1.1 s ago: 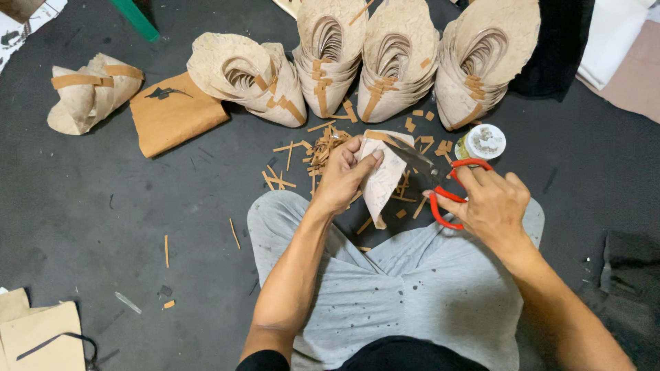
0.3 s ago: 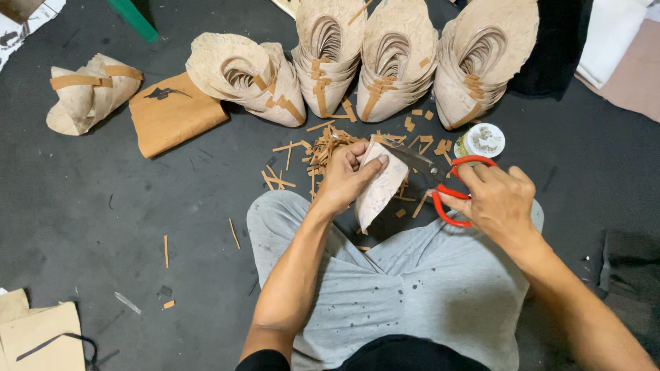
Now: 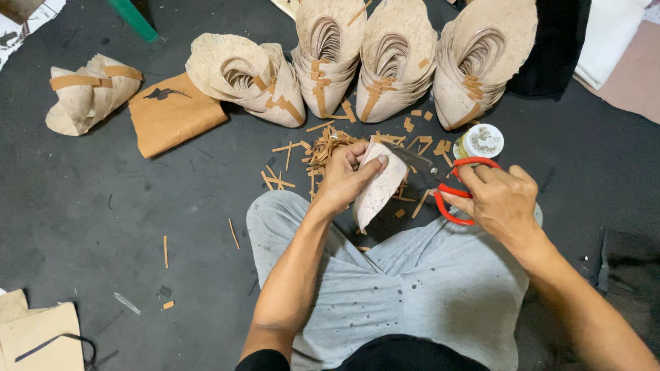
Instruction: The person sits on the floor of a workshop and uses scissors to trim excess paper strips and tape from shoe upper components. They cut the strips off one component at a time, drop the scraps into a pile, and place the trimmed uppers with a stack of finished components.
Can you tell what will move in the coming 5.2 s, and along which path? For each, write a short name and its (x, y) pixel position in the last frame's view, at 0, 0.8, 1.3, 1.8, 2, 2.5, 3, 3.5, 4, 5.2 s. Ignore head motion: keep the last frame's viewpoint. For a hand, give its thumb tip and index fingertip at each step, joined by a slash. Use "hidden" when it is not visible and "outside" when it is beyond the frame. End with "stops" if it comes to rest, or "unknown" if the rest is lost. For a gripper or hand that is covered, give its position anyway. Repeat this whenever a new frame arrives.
red-handled scissors: (438, 178) (429, 181) (420, 180) (438, 160) (419, 196) (439, 193) (374, 170) (284, 157) (290, 164) (426, 171)
beige shoe upper with tan tape: (378, 183) (374, 138) (372, 135) (404, 187) (395, 240) outside (233, 73) stops
small bunch of beige shoe uppers: (91, 95) (91, 95) (91, 95) (91, 95) (91, 95) (91, 95) (91, 95) (83, 85) (98, 73) (213, 223)
left hand: (385, 162)/(389, 156) (387, 159)/(385, 152) (385, 156)/(379, 138) (392, 160)/(377, 127) (406, 223)/(412, 203) (216, 25)/(217, 18) (239, 92)/(229, 69) (86, 90)/outside (122, 70)/(95, 62) (217, 126)/(223, 91)
right hand: (440, 196)/(466, 177) (418, 201)/(449, 178) (414, 198)/(436, 182) (420, 197)/(422, 174) (416, 236)/(406, 214) (414, 215)/(416, 201) (355, 184)/(357, 176) (265, 160)/(266, 156) (269, 166)/(273, 162) (412, 183)/(413, 186)

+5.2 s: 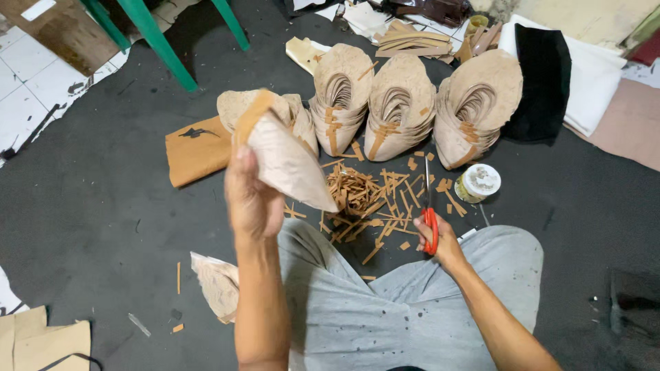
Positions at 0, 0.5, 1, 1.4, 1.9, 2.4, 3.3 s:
red-handled scissors: (429, 209) (423, 207) (412, 209) (408, 201) (434, 205) (448, 213) (431, 217)
beige shoe upper with tan tape: (283, 155) (360, 170) (351, 176) (353, 178) (360, 175) (381, 183) (381, 195)
left hand: (248, 161)/(255, 134) (349, 169)/(353, 161) (356, 172)/(351, 160) (367, 175)/(359, 164) (368, 181)/(361, 162) (375, 200)/(376, 174) (386, 205)/(388, 194)
right hand: (416, 220)/(417, 223) (410, 218)/(414, 222) (405, 229)/(425, 210) (399, 218)/(422, 195) (424, 220)/(436, 219) (447, 237)/(464, 205) (437, 237)/(453, 207)

